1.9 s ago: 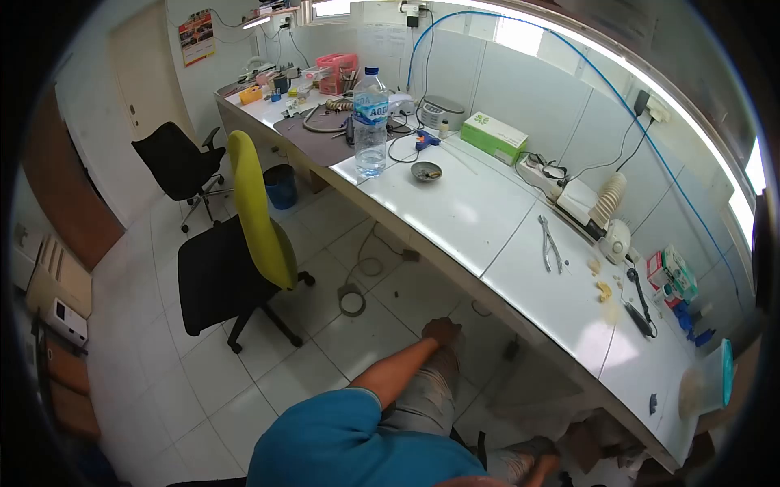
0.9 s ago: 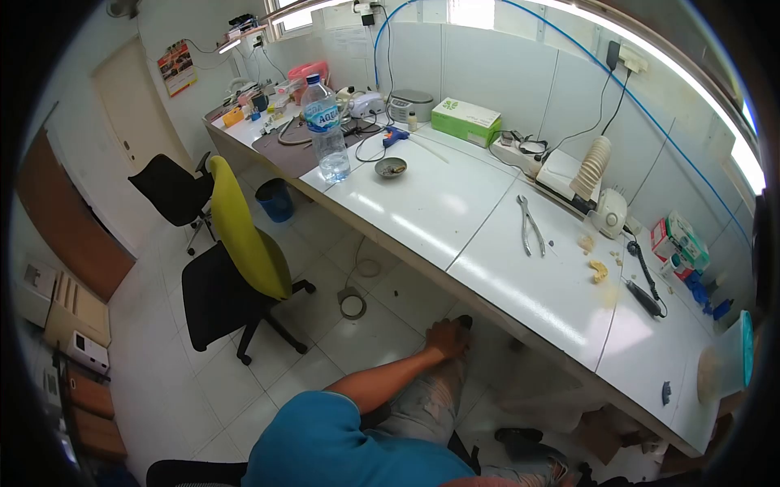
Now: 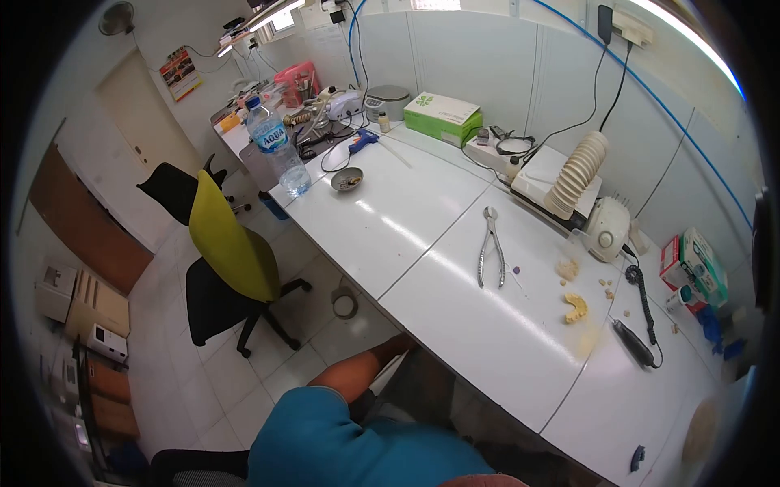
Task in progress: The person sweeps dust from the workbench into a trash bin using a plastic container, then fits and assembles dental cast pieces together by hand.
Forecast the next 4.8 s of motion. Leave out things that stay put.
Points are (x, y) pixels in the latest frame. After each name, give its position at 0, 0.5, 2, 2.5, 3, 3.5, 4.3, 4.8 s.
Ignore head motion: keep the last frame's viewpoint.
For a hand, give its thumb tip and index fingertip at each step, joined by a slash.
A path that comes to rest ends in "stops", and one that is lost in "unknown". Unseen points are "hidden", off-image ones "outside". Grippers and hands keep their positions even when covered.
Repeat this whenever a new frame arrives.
blue-gray dental cast: (637, 458) (637, 458) (648, 396) (630, 398) (619, 405) (655, 408) (552, 365) (462, 323)
left hand: (435, 331)/(438, 322) (424, 367)/(434, 358) (427, 366)/(434, 356) (455, 438)/(503, 422) (467, 409)/(508, 383) (477, 319)/(489, 299) (365, 245)/(364, 225) (363, 248)/(366, 232)
right hand: (556, 463)/(558, 463) outside (642, 403)/(651, 389) (627, 407)/(633, 394) (618, 415)/(623, 402) (653, 414)/(659, 403) (459, 329)/(455, 321) (563, 343)/(562, 333)

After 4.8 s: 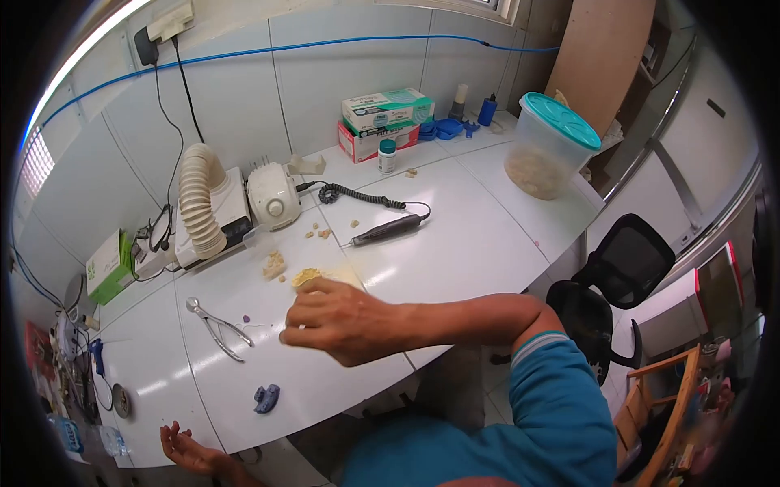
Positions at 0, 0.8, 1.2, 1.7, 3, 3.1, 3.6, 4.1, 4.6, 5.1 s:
small blue plastic container: (447, 128) (447, 128) (464, 135) (466, 198) stops
black rotary handpiece with coiled cord: (386, 230) (386, 230) (386, 230) (386, 231) (311, 159) stops
right hand: (313, 337)/(300, 337) (465, 130)/(458, 123) (479, 144)/(482, 141) (409, 234)/(399, 213) (331, 196)/(328, 192) (354, 213)/(348, 209) (325, 208)/(316, 204) (318, 229)/(303, 230) (319, 296)/(294, 274) (309, 299)/(286, 277)

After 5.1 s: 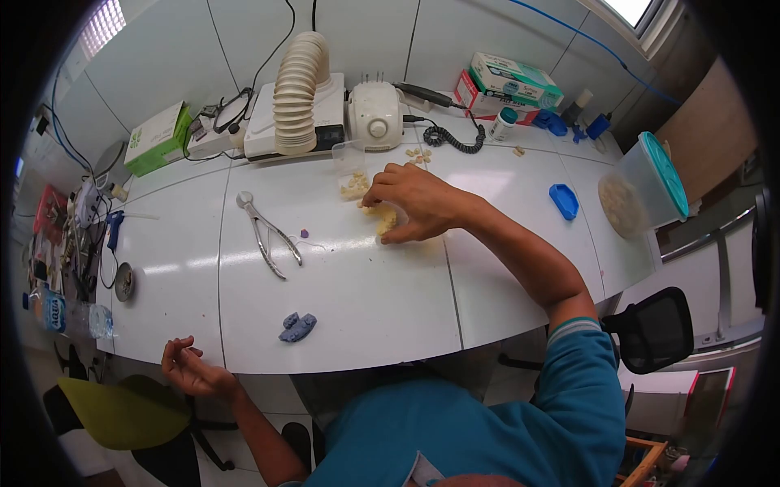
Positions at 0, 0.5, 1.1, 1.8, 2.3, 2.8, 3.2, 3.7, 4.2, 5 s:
small blue plastic container: (563, 201) (563, 201) (563, 201) (560, 203) (523, 202) (548, 193) (560, 227) (570, 285) (414, 180) (396, 173)
yellow dental arch cast: (384, 218) (482, 165) stops
left hand: (181, 353)/(169, 341) (182, 353)/(171, 341) (180, 349)/(169, 339) (177, 347)/(166, 338) (184, 339)/(170, 331) (195, 326)/(178, 316) (187, 331)/(176, 323) (192, 329)/(181, 318) stops
right hand: (387, 238)/(369, 205) (476, 181)/(485, 160) (586, 210)/(572, 183) (571, 189)/(569, 192) (532, 199)/(527, 191) (553, 204)/(552, 191) (556, 245)/(561, 224) (567, 300)/(573, 280) (415, 190)/(412, 178) (399, 186)/(392, 172)

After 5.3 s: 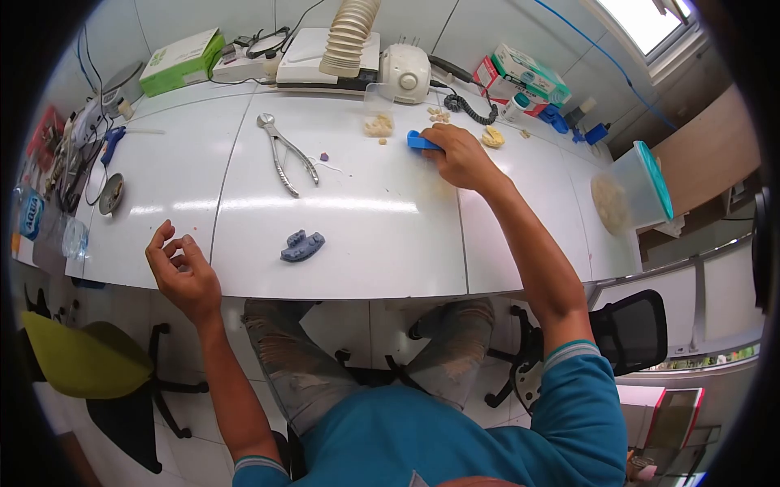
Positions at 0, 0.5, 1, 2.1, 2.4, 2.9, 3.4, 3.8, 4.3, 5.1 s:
small blue plastic container: (423, 142) (434, 174) (409, 141) (463, 137) (462, 143) (459, 150) (472, 190) (472, 137) (452, 182) (453, 190)
right hand: (427, 152)/(423, 143) (444, 191)/(433, 175) (417, 152)/(411, 145) (463, 143)/(460, 131) (463, 149)/(458, 134) (463, 157)/(454, 143) (478, 197)/(474, 186) (470, 142)/(472, 135) (451, 191)/(453, 181) (457, 197)/(455, 187)

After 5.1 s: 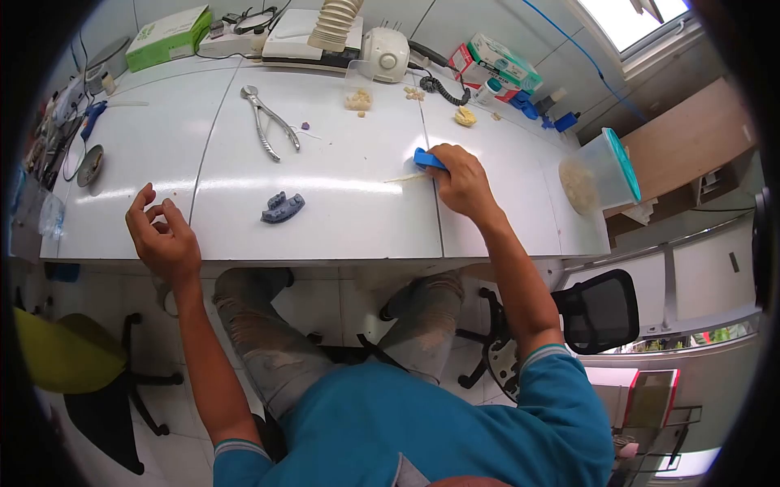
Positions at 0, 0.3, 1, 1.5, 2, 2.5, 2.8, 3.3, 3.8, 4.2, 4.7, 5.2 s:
small blue plastic container: (428, 159) (450, 130) (435, 129) (444, 171) (473, 139) (450, 160) (433, 162) (434, 138) (414, 166) (443, 148) (442, 188) (448, 183)
right hand: (432, 166)/(430, 156) (450, 137)/(449, 127) (441, 134)/(433, 127) (450, 180)/(445, 172) (470, 139)/(476, 137) (446, 167)/(454, 168) (429, 170)/(437, 171) (429, 145)/(435, 146) (417, 174)/(420, 170) (444, 154)/(443, 149) (450, 199)/(444, 189) (445, 190)/(455, 191)

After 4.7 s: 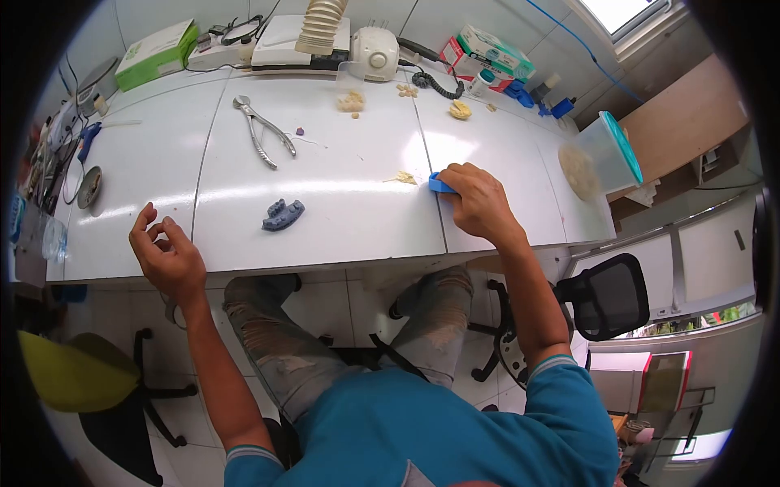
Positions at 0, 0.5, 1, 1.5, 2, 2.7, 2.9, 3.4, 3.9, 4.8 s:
small blue plastic container: (441, 184) (447, 178) (425, 166) (414, 155) (376, 136) (328, 112) (293, 113) (350, 164) (410, 109) (389, 164)
right hand: (450, 194)/(443, 184) (444, 186)/(454, 186) (417, 174)/(429, 178) (412, 164)/(421, 164) (385, 148)/(375, 136) (335, 121)/(326, 111) (300, 117)/(291, 112) (366, 170)/(353, 164) (413, 117)/(413, 110) (395, 174)/(390, 165)

